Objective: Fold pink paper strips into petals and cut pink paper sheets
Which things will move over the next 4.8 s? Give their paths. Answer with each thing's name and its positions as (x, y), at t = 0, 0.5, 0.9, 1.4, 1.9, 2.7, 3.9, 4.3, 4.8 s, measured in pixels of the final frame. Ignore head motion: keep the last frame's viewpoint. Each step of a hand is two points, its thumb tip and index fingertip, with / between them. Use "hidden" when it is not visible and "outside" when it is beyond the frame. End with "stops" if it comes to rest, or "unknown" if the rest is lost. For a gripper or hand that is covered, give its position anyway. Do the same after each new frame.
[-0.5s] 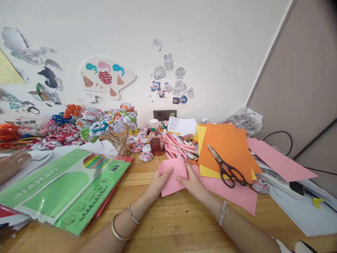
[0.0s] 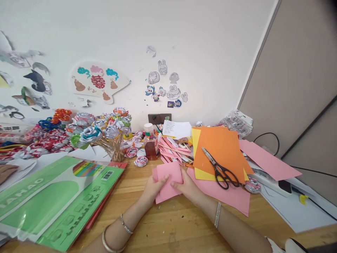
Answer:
folded pink paper: (168, 181) (169, 182) (167, 183) (171, 178) (172, 178) (175, 185) (168, 175) (164, 170) (165, 172)
left hand: (169, 174)/(169, 172) (169, 173)/(169, 175) (165, 171)/(167, 174) (171, 177)/(174, 191) (172, 175)/(172, 187) (175, 183)/(172, 192) (169, 173)/(165, 183) (164, 170)/(163, 180) (166, 171)/(165, 183)
right hand: (171, 182)/(173, 165) (175, 175)/(171, 168) (174, 177)/(173, 167) (178, 172)/(177, 162) (178, 172)/(175, 165) (186, 165)/(190, 175) (176, 175)/(178, 176) (175, 175)/(178, 178) (175, 173)/(175, 177)

